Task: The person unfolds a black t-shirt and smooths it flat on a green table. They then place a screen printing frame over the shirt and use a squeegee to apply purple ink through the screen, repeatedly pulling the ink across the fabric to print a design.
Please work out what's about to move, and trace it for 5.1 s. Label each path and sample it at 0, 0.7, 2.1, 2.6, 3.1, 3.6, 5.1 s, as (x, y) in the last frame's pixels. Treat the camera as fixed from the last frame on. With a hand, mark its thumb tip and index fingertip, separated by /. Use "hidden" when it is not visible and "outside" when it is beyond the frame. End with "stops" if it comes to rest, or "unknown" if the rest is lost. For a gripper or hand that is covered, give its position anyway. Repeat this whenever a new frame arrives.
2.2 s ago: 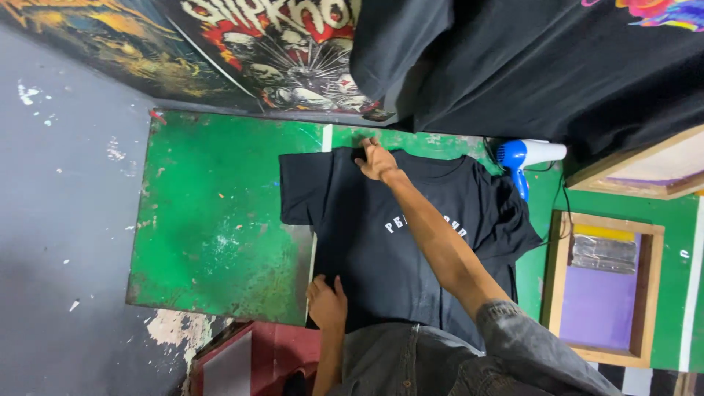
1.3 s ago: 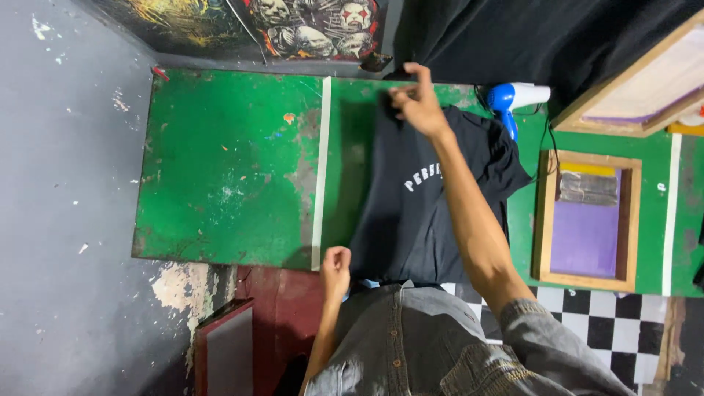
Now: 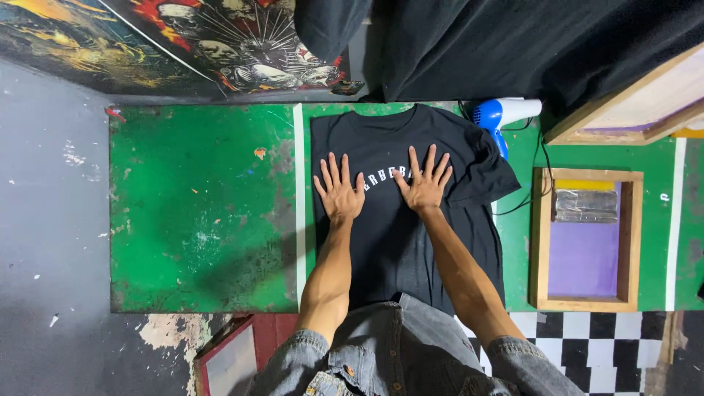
black t-shirt with arched white lettering: (401, 204) (398, 204) (384, 209) (386, 201) (407, 203) (416, 203) (389, 215)
left hand: (361, 175)/(345, 156) (336, 198)/(319, 182) (425, 217)/(414, 205) (501, 175)/(493, 166) (450, 109)/(449, 99) (458, 100)/(454, 97) (313, 275)/(306, 276)
right hand: (394, 172)/(412, 148) (425, 210)/(437, 190) (462, 276)/(483, 266) (469, 275)/(481, 274) (446, 290)/(455, 291) (468, 294)/(471, 296) (468, 282)/(466, 286)

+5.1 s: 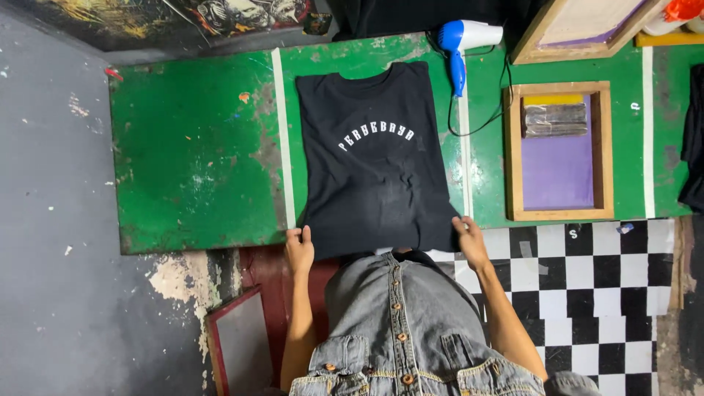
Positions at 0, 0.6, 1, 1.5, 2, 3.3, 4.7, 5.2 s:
black t-shirt with arched white lettering: (374, 163) (372, 162) (369, 160) (372, 161) (371, 152) (370, 141) (378, 153) (379, 157)
left hand: (307, 227)/(302, 231) (306, 235)/(300, 237) (320, 190)/(309, 182) (344, 114)/(331, 96) (343, 94)/(329, 75) (320, 224)/(316, 230) (319, 215)/(316, 217) (339, 190)/(333, 176)
right hand: (455, 219)/(454, 224) (445, 232)/(453, 232) (424, 173)/(439, 168) (387, 119)/(399, 94) (385, 100)/(399, 74) (437, 213)/(443, 215) (440, 218)/(445, 217) (416, 186)/(434, 167)

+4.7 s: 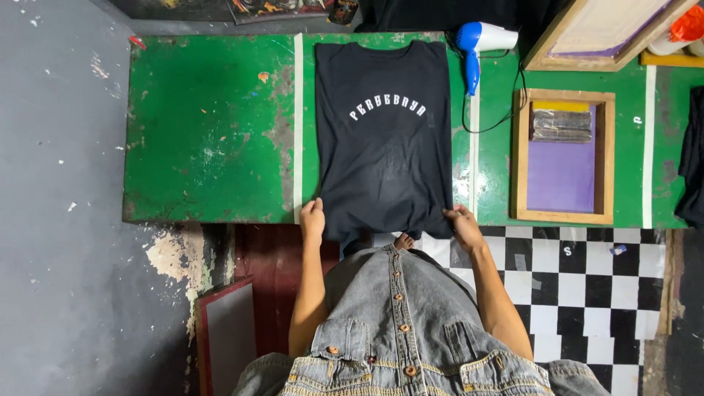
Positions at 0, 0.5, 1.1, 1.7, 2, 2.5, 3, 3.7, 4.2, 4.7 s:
wooden printing frame with purple screen: (563, 157) (563, 157) (563, 157) (563, 157) (563, 157) (563, 157) (563, 157) (563, 154) (546, 166) (572, 163)
left hand: (322, 196)/(318, 200) (344, 171)/(339, 156) (351, 133)/(342, 116) (343, 96)/(327, 78) (344, 91)/(329, 73) (363, 176)/(352, 154) (404, 164)/(402, 163) (531, 163)/(527, 162) (519, 164)/(499, 157) (532, 163)/(518, 154)
right hand: (442, 208)/(446, 208) (421, 173)/(440, 155) (397, 141)/(417, 120) (408, 103)/(428, 80) (407, 99)/(430, 77) (408, 177)/(424, 152) (493, 179)/(493, 181) (599, 172)/(608, 167) (572, 185)/(585, 175) (611, 185)/(617, 181)

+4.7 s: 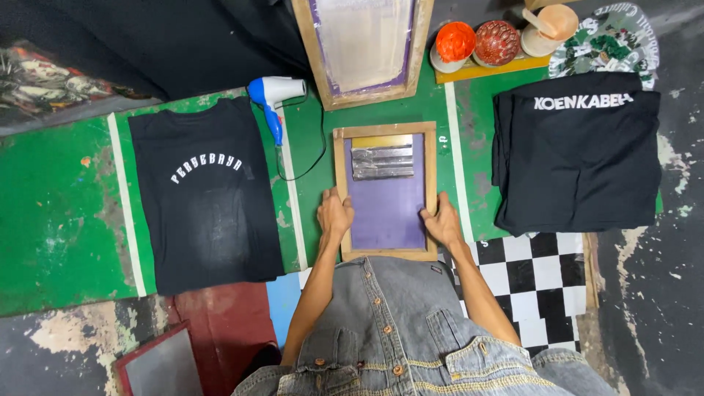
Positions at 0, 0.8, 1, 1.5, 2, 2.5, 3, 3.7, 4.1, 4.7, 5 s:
wooden printing frame with purple screen: (385, 192) (238, 209) (202, 208) (199, 204) (199, 203) (187, 204) (184, 206) (186, 205) stops
squeegee with yellow blade: (382, 157) (382, 157) (382, 157) (382, 157) (382, 157) (221, 169) (220, 173) (225, 250) (240, 241) (219, 168) (225, 208)
left hand: (347, 198)/(337, 189) (198, 216)/(192, 207) (167, 216)/(161, 208) (166, 215)/(160, 208) (168, 213)/(158, 203) (194, 201)/(196, 167) (196, 189)/(192, 163) (192, 252)/(187, 238) (210, 251)/(213, 244) (185, 175)/(188, 159) (189, 212)/(186, 197)
right hand: (422, 210)/(432, 204) (274, 224)/(286, 212) (234, 220)/(250, 207) (231, 213)/(245, 208) (230, 210)/(246, 203) (222, 209)/(225, 191) stops

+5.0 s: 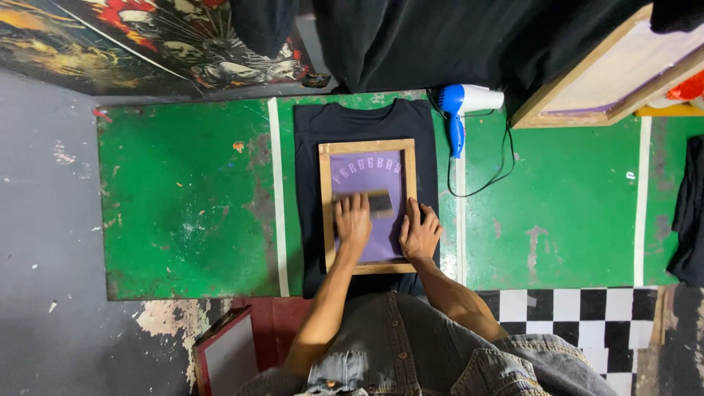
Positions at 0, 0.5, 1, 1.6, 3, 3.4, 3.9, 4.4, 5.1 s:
squeegee with yellow blade: (362, 205) (366, 252) (358, 160) (362, 253) (356, 214) (361, 252) (362, 192) (358, 184) (362, 241)
left hand: (362, 209)/(363, 193) (366, 257)/(366, 245) (361, 173)/(362, 158) (362, 266)/(366, 245) (357, 222)/(359, 206) (365, 258)/(363, 249) (369, 203)/(361, 192) (361, 188)/(360, 179) (369, 249)/(365, 239)

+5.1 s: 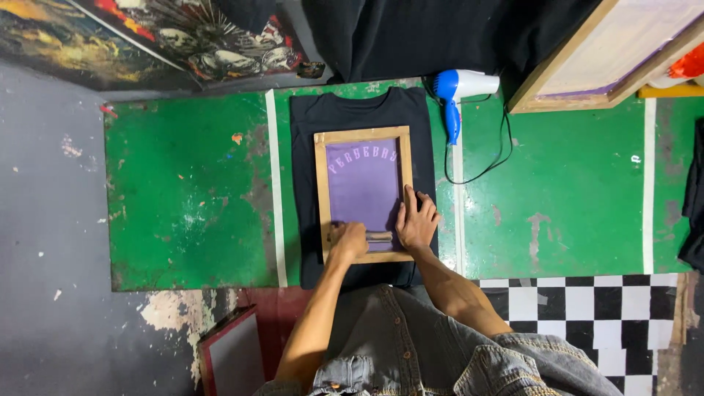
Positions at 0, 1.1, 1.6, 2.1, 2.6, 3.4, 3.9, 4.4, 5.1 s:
wooden printing frame with purple screen: (365, 196) (366, 198) (363, 201) (361, 201) (361, 212) (360, 220) (361, 217) stops
squeegee with yellow blade: (362, 238) (359, 170) (355, 178) stops
left hand: (367, 244)/(363, 234) (357, 210)/(360, 174) (354, 256)/(352, 240) (343, 271)/(347, 253) (335, 276)/(343, 264) (323, 276)/(340, 268) (326, 275)/(342, 264) (330, 277)/(345, 267) (347, 236)/(348, 209)
right hand: (403, 203)/(408, 186) (404, 204)/(412, 186) (381, 250)/(392, 216) (399, 268)/(396, 253) (398, 270)/(396, 255) (400, 276)/(399, 262) (401, 277)/(400, 261) (398, 277)/(399, 261) (396, 238)/(404, 217)

